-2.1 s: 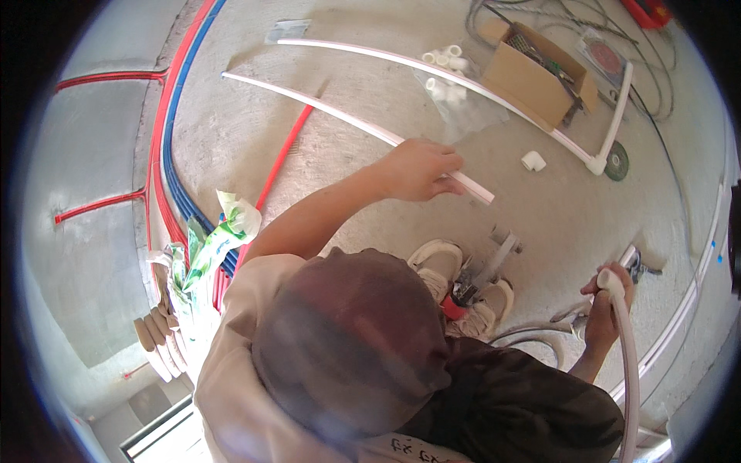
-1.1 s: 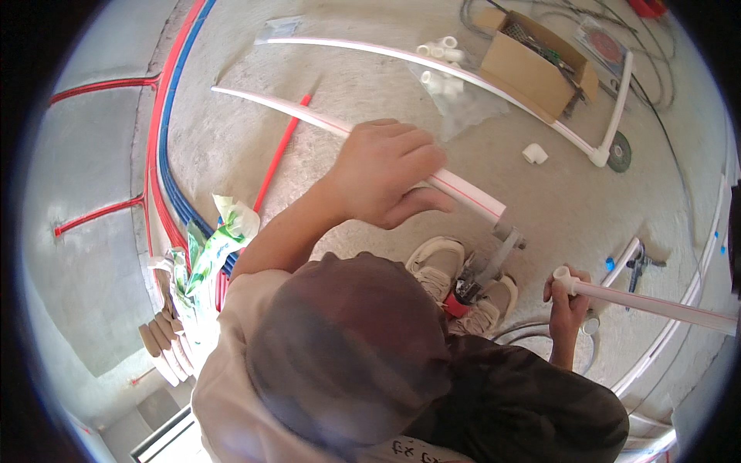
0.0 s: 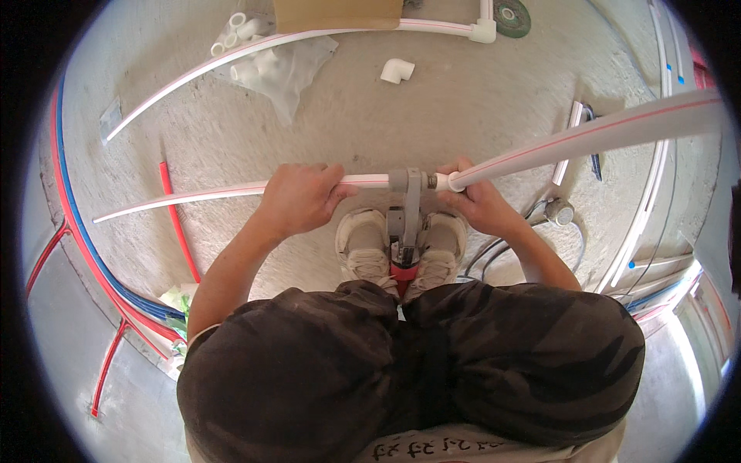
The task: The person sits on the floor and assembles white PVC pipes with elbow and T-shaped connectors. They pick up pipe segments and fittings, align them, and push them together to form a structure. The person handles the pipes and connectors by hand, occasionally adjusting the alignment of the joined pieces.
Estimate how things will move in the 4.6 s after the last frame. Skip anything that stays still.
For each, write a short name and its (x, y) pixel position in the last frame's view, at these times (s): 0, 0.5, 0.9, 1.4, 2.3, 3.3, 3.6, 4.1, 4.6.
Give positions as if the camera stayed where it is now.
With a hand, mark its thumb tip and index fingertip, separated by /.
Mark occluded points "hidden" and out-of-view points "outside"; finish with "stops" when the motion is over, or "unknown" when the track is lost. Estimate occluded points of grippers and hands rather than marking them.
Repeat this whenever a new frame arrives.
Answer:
straight white pipe with red stripe: (237, 190) (242, 187) (248, 185) (254, 186) (249, 184) (241, 180) (239, 181) (241, 183) (198, 195)
white pipe with elbow fitting: (591, 137) (589, 153) (580, 155) (571, 141) (583, 138) (556, 65) (561, 65) (568, 68) (560, 97)
left hand: (351, 189)/(330, 185) (354, 194)/(336, 189) (359, 197)/(339, 191) (364, 198)/(347, 191) (366, 196)/(348, 191) (368, 186)/(348, 181) (367, 186)/(347, 180) (366, 185)/(347, 182) (302, 181)/(283, 185)

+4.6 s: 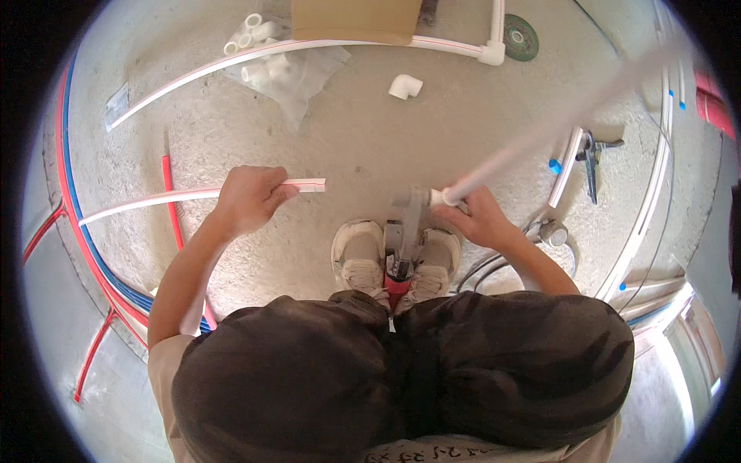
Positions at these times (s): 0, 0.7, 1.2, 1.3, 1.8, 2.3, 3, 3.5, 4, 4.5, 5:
straight white pipe with red stripe: (199, 193) (277, 190) (285, 205) (285, 205) (290, 204) (291, 204) (294, 204) (293, 204) (303, 99) (306, 224) (286, 304)
white pipe with elbow fitting: (562, 122) (662, 222) (660, 323) (660, 324) (660, 354) (659, 370) (655, 356) (654, 356) (691, 161) (612, 404) (617, 401)
left hand: (303, 189)/(284, 191) (423, 231)/(397, 218) (447, 256)/(421, 236) (449, 256)/(422, 237) (450, 255)/(423, 237) (452, 260)/(426, 245) (451, 258)/(425, 244) (450, 258)/(425, 243) (390, 243)/(385, 210) (110, 183)/(161, 238) (52, 298)/(133, 347)
right hand: (436, 213)/(441, 196) (538, 219)/(542, 197) (517, 270)/(533, 236) (513, 270)/(531, 235) (510, 272)/(532, 235) (507, 273)/(527, 236) (496, 269)/(514, 227) (496, 268)/(513, 230) (489, 191)/(498, 164) (491, 280)/(525, 243) (487, 304)/(527, 259)

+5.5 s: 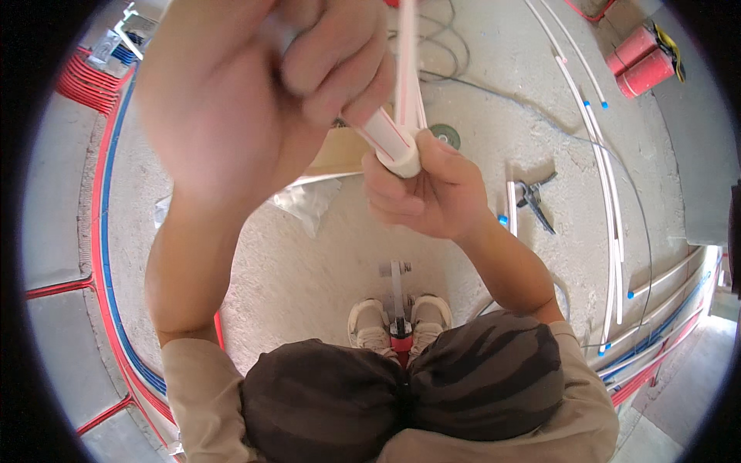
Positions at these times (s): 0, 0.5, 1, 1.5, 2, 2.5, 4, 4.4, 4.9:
straight white pipe with red stripe: (376, 130) (430, 117) (442, 306) (477, 142) (170, 265) (349, 302) (223, 244) (284, 371) (279, 345)
white pipe with elbow fitting: (406, 58) (438, 149) (264, 160) (276, 191) (435, 130) (523, 152) (541, 172) (561, 189) (551, 178)
right hand: (432, 131)/(382, 154) (341, 232)/(365, 215) (356, 319)/(375, 309) (360, 326)/(367, 309) (353, 255)/(368, 223) (408, 290)/(372, 242) (420, 260)/(401, 241) (415, 278)/(405, 239) (414, 263)/(400, 242)

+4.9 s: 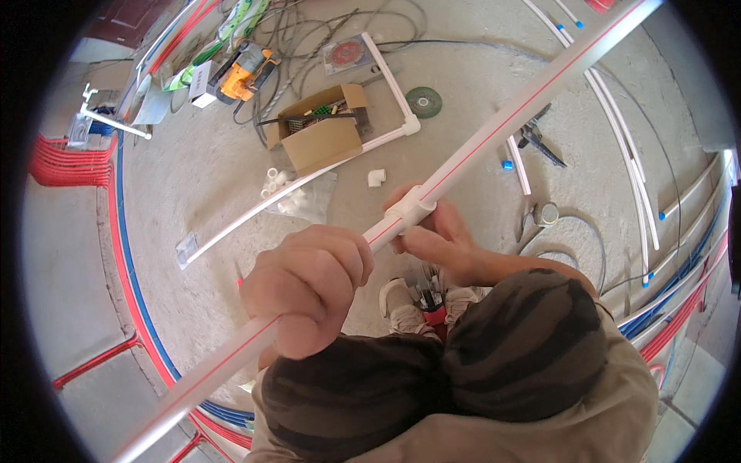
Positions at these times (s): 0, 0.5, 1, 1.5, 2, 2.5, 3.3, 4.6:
straight white pipe with red stripe: (255, 339) (280, 230) (295, 189) (295, 180) (300, 179) (280, 229) (245, 302) (236, 309)
white pipe with elbow fitting: (527, 102) (460, 78) (405, 55) (394, 63) (398, 62) (418, 50) (226, 206) (231, 197)
L-shaped white pipe assembly: (315, 175) (315, 175) (315, 175) (315, 175) (315, 173) (296, 221) (258, 277) (250, 278)
left hand: (299, 350)/(319, 314) (206, 233)/(234, 256) (285, 180)/(295, 188) (294, 177)/(301, 186) (296, 194)/(296, 179) (298, 233)/(300, 226) (241, 322)/(235, 315) (303, 385)/(300, 376)
right hand: (406, 231)/(390, 214) (449, 169)/(444, 174) (428, 119)/(433, 135) (408, 122)/(430, 122) (405, 126)/(414, 117) (410, 153)/(412, 135) (480, 171)/(481, 167) (546, 275)/(560, 262)

